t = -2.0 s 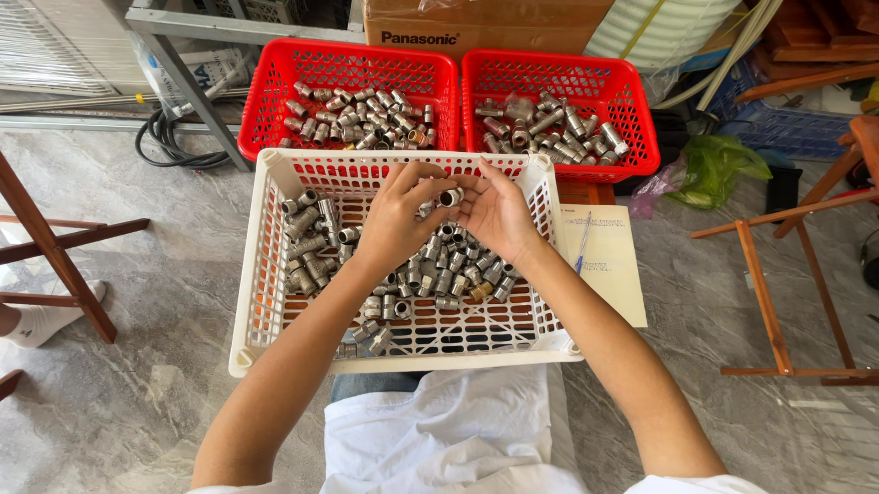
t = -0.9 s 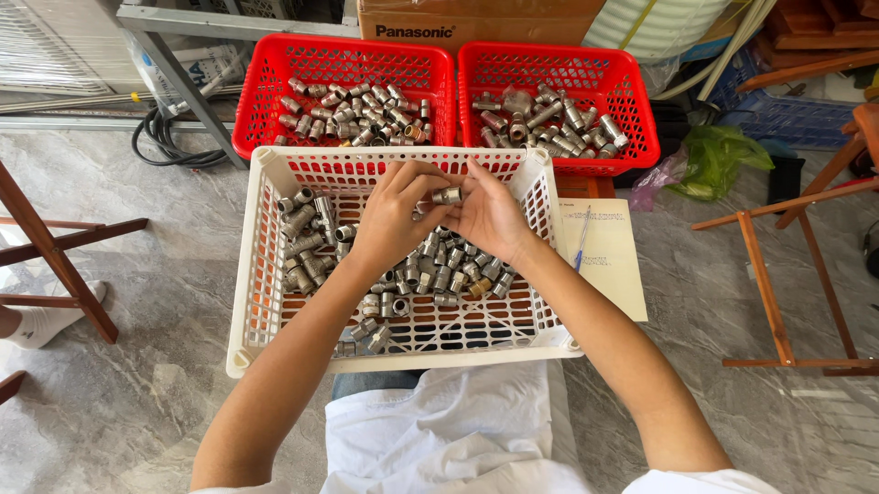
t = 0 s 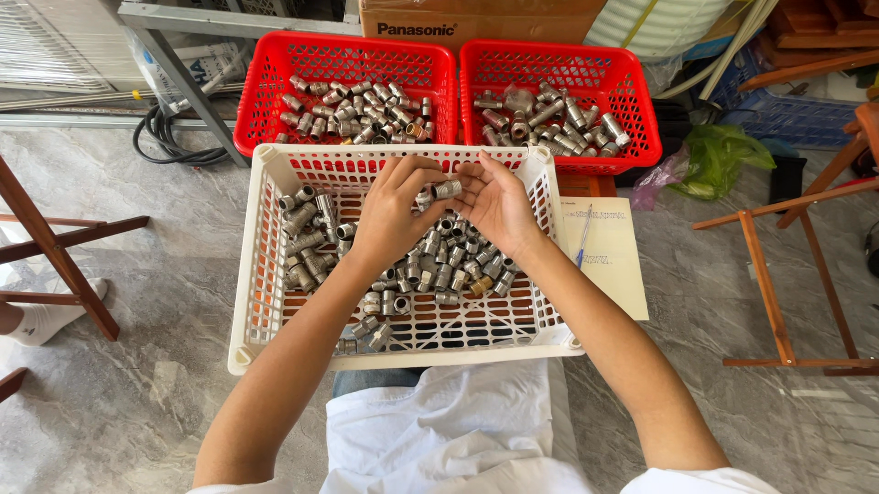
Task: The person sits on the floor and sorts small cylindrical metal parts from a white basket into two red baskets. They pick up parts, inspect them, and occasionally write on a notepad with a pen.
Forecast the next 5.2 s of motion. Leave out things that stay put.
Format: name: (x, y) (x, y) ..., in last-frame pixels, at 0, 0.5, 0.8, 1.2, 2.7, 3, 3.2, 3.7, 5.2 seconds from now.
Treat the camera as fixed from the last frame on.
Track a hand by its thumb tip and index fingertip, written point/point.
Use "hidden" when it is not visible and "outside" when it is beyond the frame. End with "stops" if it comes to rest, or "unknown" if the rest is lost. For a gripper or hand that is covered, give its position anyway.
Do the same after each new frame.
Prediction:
left hand: (445, 200)/(442, 184) (444, 199)/(440, 183) (449, 186)/(449, 184) (442, 178)/(450, 185) (436, 207)/(460, 160) (440, 209)/(457, 169) (447, 209)/(459, 173) (464, 210)/(457, 176) (435, 166)/(450, 200)
right hand: (482, 152)/(458, 167) (475, 160)/(459, 163) (463, 175)/(453, 167) (436, 200)/(437, 164) (445, 171)/(433, 192) (445, 174)/(429, 195) (448, 171)/(436, 200) (454, 170)/(438, 204) (429, 189)/(425, 188)

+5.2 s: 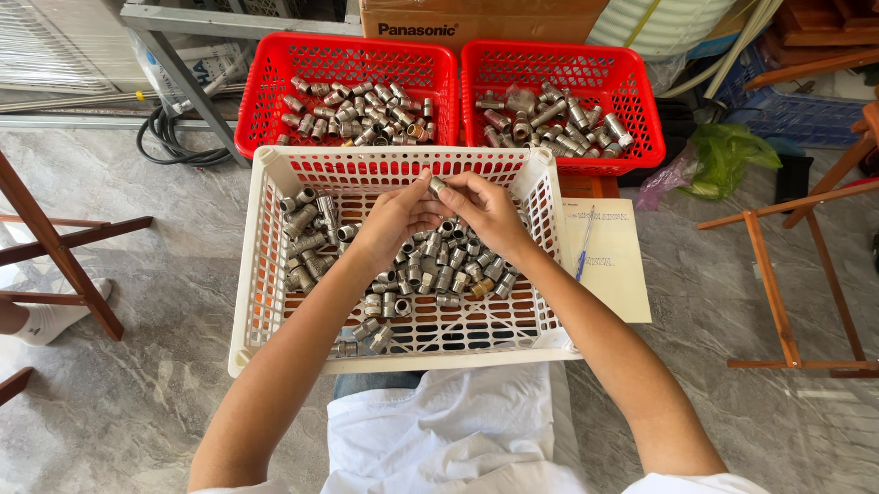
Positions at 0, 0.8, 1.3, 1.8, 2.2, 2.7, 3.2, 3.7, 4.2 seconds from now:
small silver metal fitting: (439, 188) (396, 129) hidden hidden hidden hidden hidden hidden hidden
blue and clear ballpoint pen: (585, 244) (585, 244) (585, 244) (585, 244) (585, 244) (673, 201) (630, 221) (623, 217) (609, 225)
left hand: (436, 162)/(451, 197) (403, 114)/(397, 114) (321, 56)/(306, 68) (331, 48)/(321, 33) (493, 338)/(504, 313) (631, 370)/(640, 321) (601, 341)/(620, 308) (591, 348)/(610, 316) (593, 345)/(614, 312)
right hand: (430, 186)/(426, 184) (420, 187)/(418, 175) (412, 204)/(409, 196) (427, 192)/(421, 192) (596, 196)/(605, 193) (647, 208)/(641, 189) (610, 197)/(596, 205) (605, 199)/(594, 206) (595, 203)/(589, 199)

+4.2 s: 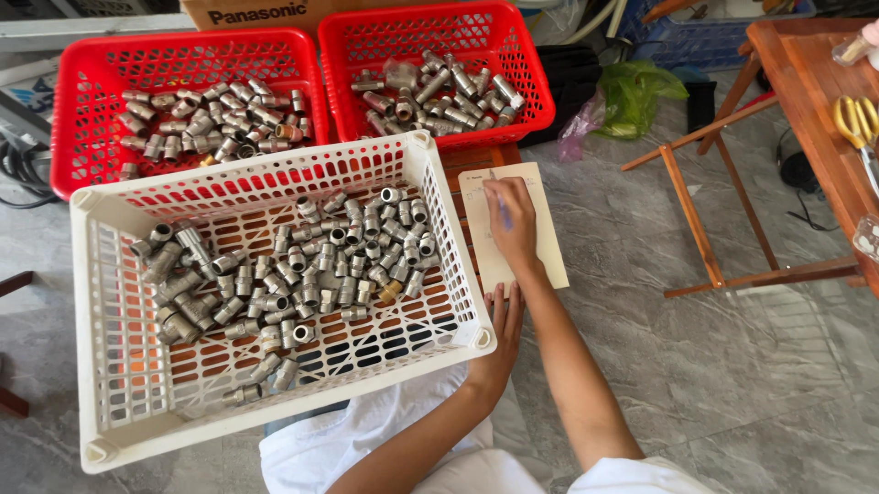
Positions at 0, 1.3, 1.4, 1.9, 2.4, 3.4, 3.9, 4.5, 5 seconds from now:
blue and clear ballpoint pen: (500, 200) (455, 210) stops
silver threaded metal fitting: (240, 329) hidden hidden (288, 209) (313, 193) (323, 206) (321, 207) (325, 203) (322, 200)
left hand: (512, 321)/(526, 285) outside/(480, 456) outside/(473, 459) (298, 296)/(296, 243) (324, 212)/(311, 177) (321, 222)/(317, 192) (319, 221)/(315, 192) (318, 221)/(314, 190) (320, 218)/(307, 190)
right hand: (482, 179)/(476, 176) (214, 325)/(199, 323) (203, 346)/(193, 324) (261, 197)/(263, 200) (286, 175)/(304, 173) (303, 153)/(276, 185) (304, 151)/(276, 180) (317, 148)/(302, 177) (326, 145)/(314, 171)

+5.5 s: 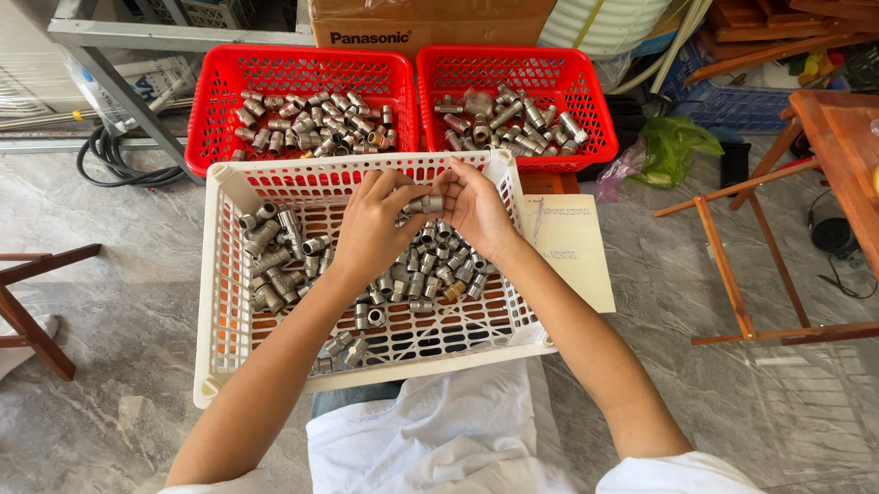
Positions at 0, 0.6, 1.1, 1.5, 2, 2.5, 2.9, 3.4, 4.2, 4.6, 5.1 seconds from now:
silver threaded metal fitting: (426, 204) (430, 206) (434, 207) (430, 202) (428, 201) (428, 189) (419, 188) (415, 190) (419, 193) (424, 196) (435, 199)
left hand: (425, 214)/(430, 191) (434, 218)/(436, 194) (434, 219)/(438, 194) (432, 215)/(434, 193) (430, 215)/(428, 193) (434, 209)/(429, 189) (421, 186)/(425, 180) (412, 183)/(428, 178) (416, 181)/(431, 197) (419, 183)/(421, 185) (438, 212)/(435, 175)
right hand: (450, 155)/(433, 175) (436, 162)/(409, 183) (444, 161)/(423, 180) (450, 159)/(431, 176) (455, 158)/(439, 173) (453, 162)/(441, 169) (429, 192)/(420, 161) (402, 214)/(404, 161) (399, 207)/(405, 171) (409, 183)/(407, 177) (428, 170)/(420, 192)

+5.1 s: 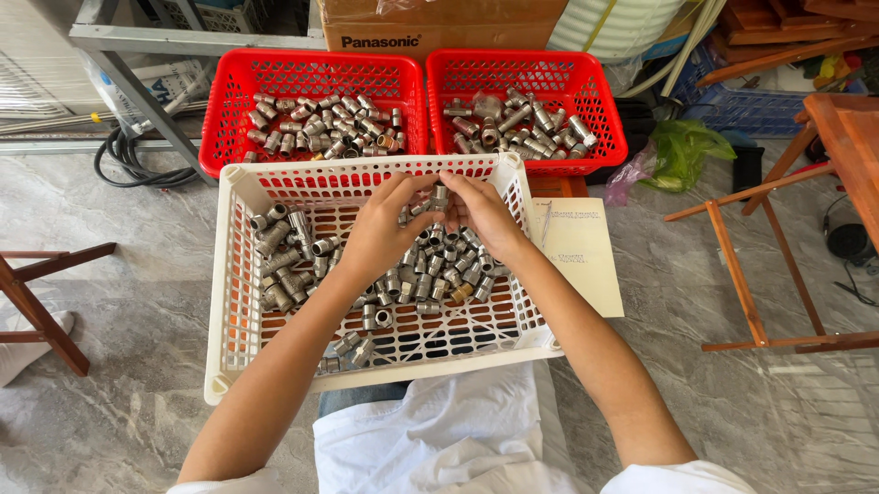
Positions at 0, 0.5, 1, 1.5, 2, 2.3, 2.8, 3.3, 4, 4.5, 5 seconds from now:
blue and clear ballpoint pen: (544, 232) (544, 232) (544, 232) (544, 232) (544, 232) (544, 232) (544, 232) (544, 232) (616, 207) (589, 209) (584, 208)
silver threaded metal fitting: (441, 198) (444, 200) (421, 187) (394, 177) (370, 154) (328, 103) hidden hidden hidden hidden hidden
left hand: (443, 210)/(440, 173) (450, 219)/(441, 180) (415, 175)/(428, 173) (381, 149)/(405, 185) (374, 150)/(375, 137) (353, 90)/(343, 93) (405, 69)/(394, 68) (476, 227)/(482, 219) (625, 367)/(631, 313) (570, 344)/(584, 309) (567, 345)/(582, 310)
right hand: (433, 168)/(426, 190) (436, 168)/(429, 199) (432, 168)/(421, 211) (427, 171)/(416, 205) (417, 182)/(411, 205) (419, 183)/(413, 202) (418, 178)/(412, 202) (551, 178)/(554, 179) (590, 182)/(577, 186) (567, 193)/(560, 202) (564, 196)/(560, 205)

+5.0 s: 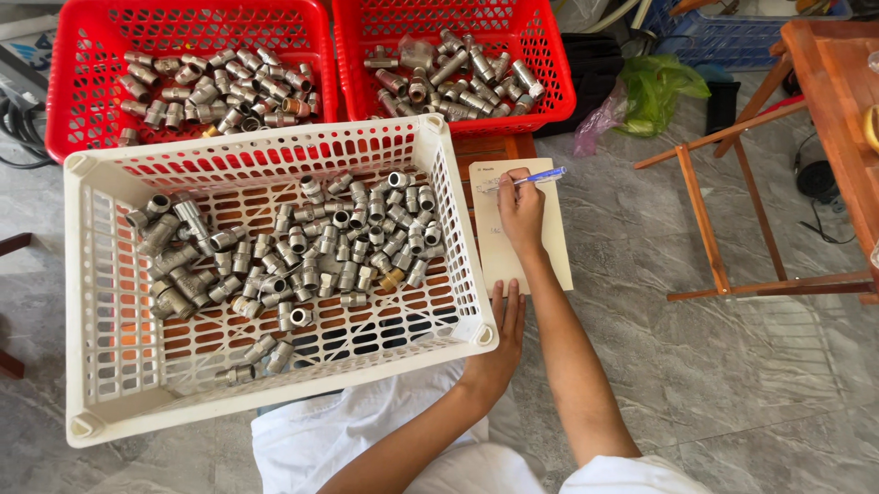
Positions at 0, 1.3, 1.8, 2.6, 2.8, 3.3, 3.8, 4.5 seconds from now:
blue and clear ballpoint pen: (523, 180) (478, 217) stops
short silver metal fitting: hidden hidden (225, 203) (278, 191) (290, 198) stops
left hand: (511, 331)/(526, 292) (415, 486)/(420, 437) (255, 272)/(236, 242) (306, 203)/(289, 167) (310, 209)/(297, 177) (308, 211)/(292, 180) (304, 205)/(293, 176) (296, 204)/(292, 175)
right hand: (499, 167)/(496, 177) (192, 258)/(169, 247) (195, 209)/(205, 191) (260, 124)/(235, 173) (267, 126)/(237, 169) (259, 137)/(266, 174) (270, 140)/(282, 176) (295, 131)/(294, 155)

